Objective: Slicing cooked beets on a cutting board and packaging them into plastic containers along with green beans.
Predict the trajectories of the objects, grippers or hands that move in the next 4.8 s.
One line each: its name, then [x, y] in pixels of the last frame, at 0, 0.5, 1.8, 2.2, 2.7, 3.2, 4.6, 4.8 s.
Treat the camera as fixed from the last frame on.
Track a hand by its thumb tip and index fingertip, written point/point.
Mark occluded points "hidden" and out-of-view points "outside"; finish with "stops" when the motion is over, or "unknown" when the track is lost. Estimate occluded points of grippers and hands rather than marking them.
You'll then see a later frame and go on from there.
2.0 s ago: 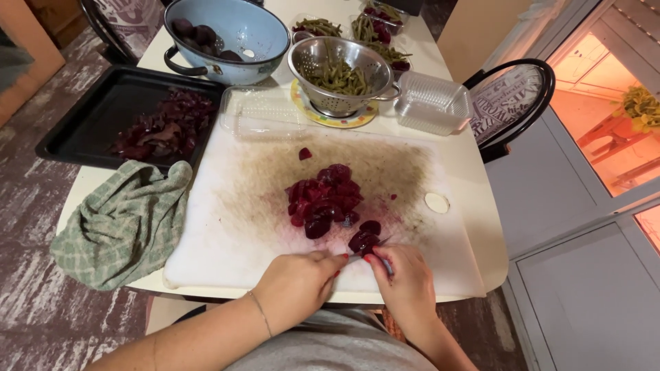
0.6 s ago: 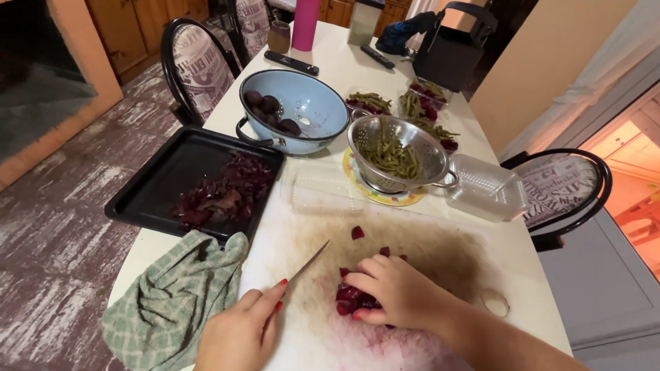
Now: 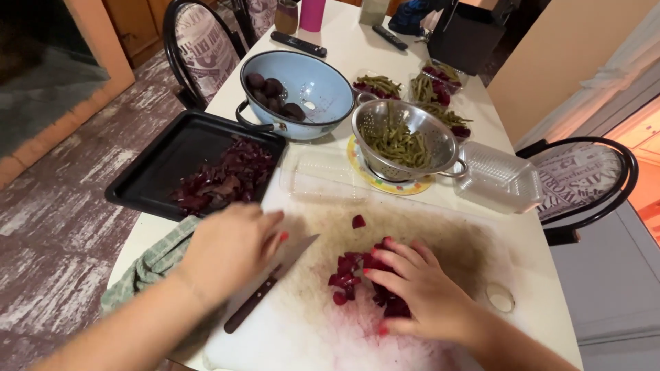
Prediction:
clear plastic container: [326, 176] [326, 171] [302, 190] [319, 200] [320, 198] [324, 193] [327, 175] [328, 174]
left hand: [282, 236]/[275, 228] [287, 173]/[278, 175] [268, 157]/[255, 160] [290, 170]/[293, 161] [291, 164]/[301, 158] [292, 161]/[300, 156] [288, 155]/[297, 151] [288, 155]/[296, 152]
right hand: [385, 318]/[368, 273] [382, 290]/[368, 265] [340, 293]/[341, 289] [328, 202]/[329, 193] [322, 198]/[323, 194] [337, 209]/[353, 200] [399, 239]/[402, 223] [379, 307]/[403, 266]

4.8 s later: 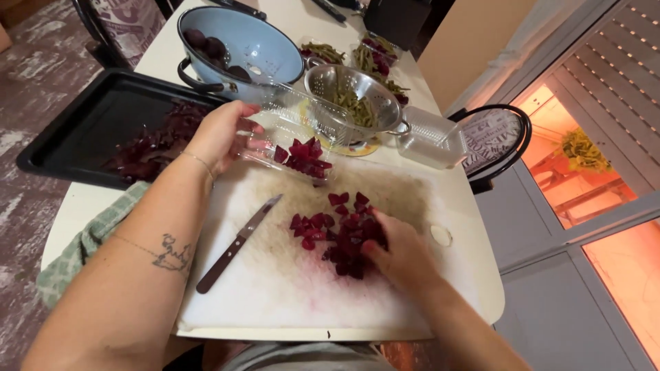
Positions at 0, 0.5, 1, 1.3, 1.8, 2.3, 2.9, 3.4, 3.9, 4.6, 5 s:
clear plastic container: [291, 134] [286, 142] [289, 153] [296, 163] [297, 152] [292, 141] [271, 122] [277, 126] [298, 149] [298, 148] [294, 144]
chopped beet pieces: [343, 235] [336, 230] [328, 236] [328, 236] [328, 236] [328, 236] [326, 234] [321, 218] [293, 162] [291, 160] [289, 153]
left hand: [254, 111]/[260, 110] [253, 112]/[256, 111] [257, 117]/[258, 116] [263, 120]/[267, 120] [262, 116]/[266, 114] [247, 107]/[250, 108] [229, 97]/[234, 91] [231, 100]/[232, 100] [261, 116]/[262, 114] [265, 116]/[268, 114] [258, 110]/[260, 109]
right hand: [352, 245]/[367, 211] [349, 235]/[351, 215] [350, 162]/[352, 152] [262, 150]/[265, 131] [278, 123]/[276, 128] [331, 160]/[325, 142] [309, 267]/[310, 220] [320, 220]/[321, 210] [318, 140]/[320, 127] [311, 153]/[295, 144] [329, 164]/[317, 155]

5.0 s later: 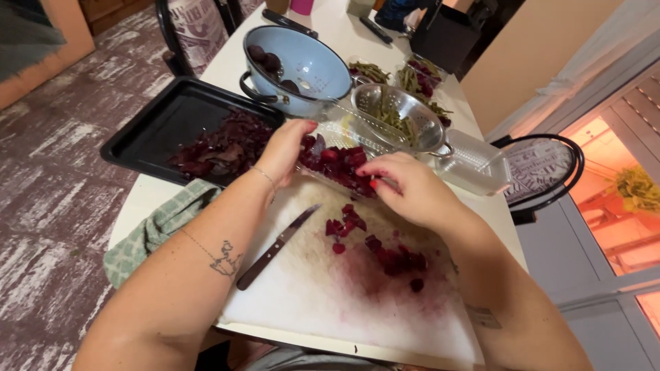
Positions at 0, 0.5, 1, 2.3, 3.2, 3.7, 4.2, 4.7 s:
clear plastic container: [340, 158] [333, 140] [322, 134] [325, 147] [331, 150] stops
chopped beet pieces: [336, 167] [332, 149] [322, 144] [323, 157] [319, 154] [330, 151] stops
left hand: [311, 123]/[312, 122] [296, 113]/[303, 110] [283, 108]/[283, 108] [290, 117]/[290, 116] [301, 116]/[301, 118] stops
right hand: [379, 182]/[367, 172] [394, 286]/[412, 245] [336, 202]/[344, 189] [372, 219]/[374, 204] [323, 161]/[318, 138] [390, 223]/[392, 204] [354, 261]/[352, 242] [364, 260]/[352, 249]

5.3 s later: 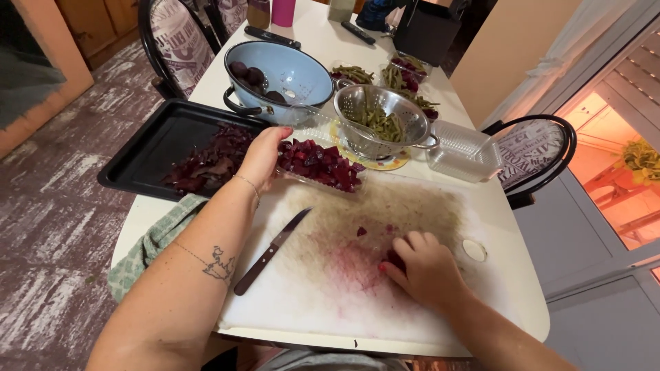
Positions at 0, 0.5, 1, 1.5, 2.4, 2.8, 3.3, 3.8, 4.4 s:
right hand: [386, 261]/[401, 249] [387, 254]/[402, 260] [385, 216]/[386, 209] [325, 165]/[321, 155] [369, 253]/[359, 239] [412, 289]/[388, 270] [407, 275]/[391, 260] [406, 279]/[395, 271] [405, 280]/[399, 271]

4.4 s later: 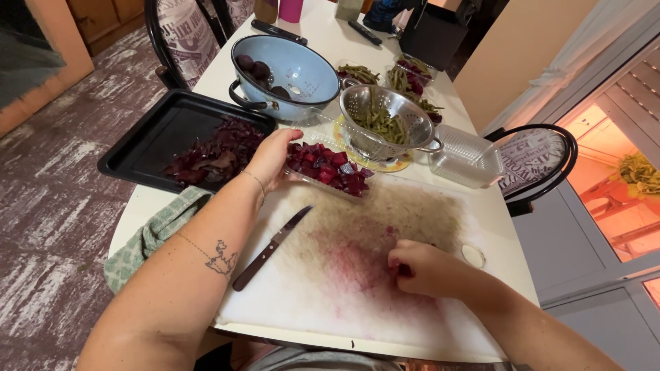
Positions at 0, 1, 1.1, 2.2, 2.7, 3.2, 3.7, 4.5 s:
clear plastic container: [329, 161] [328, 160] [328, 161] [330, 164] [333, 165] [336, 175] [340, 176] [382, 193]
steel colander with green beans: [386, 122] [386, 122] [386, 122] [386, 122] [386, 122] [386, 122] [386, 122] [399, 117]
chopped beet pieces: [327, 168] [326, 168] [326, 168] [327, 171] [331, 171] [335, 181] [339, 182] [382, 199]
left hand: [298, 133]/[295, 132] [298, 132]/[297, 132] [297, 133]/[299, 133] [301, 132]/[299, 131] [302, 135]/[303, 136] [312, 141]/[310, 143] [315, 145]/[314, 147] [367, 104]/[347, 117]
right hand: [401, 282]/[395, 273] [408, 288]/[398, 280] [410, 286]/[401, 285] [380, 182]/[377, 170] [405, 284]/[395, 280] [377, 223]/[379, 207] [404, 137]/[397, 125] [463, 169]/[462, 161]

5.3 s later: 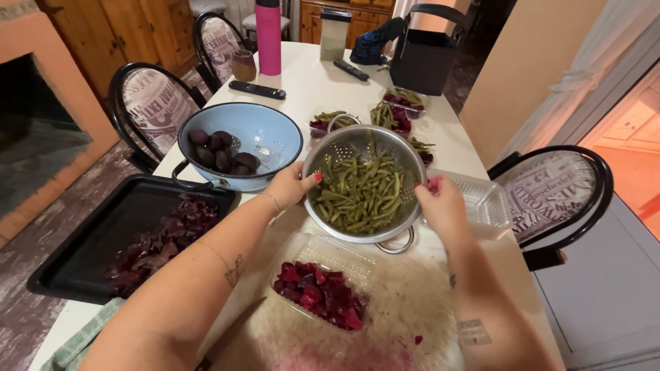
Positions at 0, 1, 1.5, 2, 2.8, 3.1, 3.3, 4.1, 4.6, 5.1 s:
handful of green beans: hidden hidden hidden [359, 179] [361, 281] [355, 278] [345, 270] stops
left hand: [320, 174]/[311, 167] [367, 221]/[347, 203] [365, 207]/[351, 197] [367, 196]/[361, 180] [357, 279]/[366, 270] [341, 279]/[352, 271] [323, 253]/[331, 257] [388, 220]/[356, 194] [372, 225]/[362, 200] [359, 220]/[354, 206]

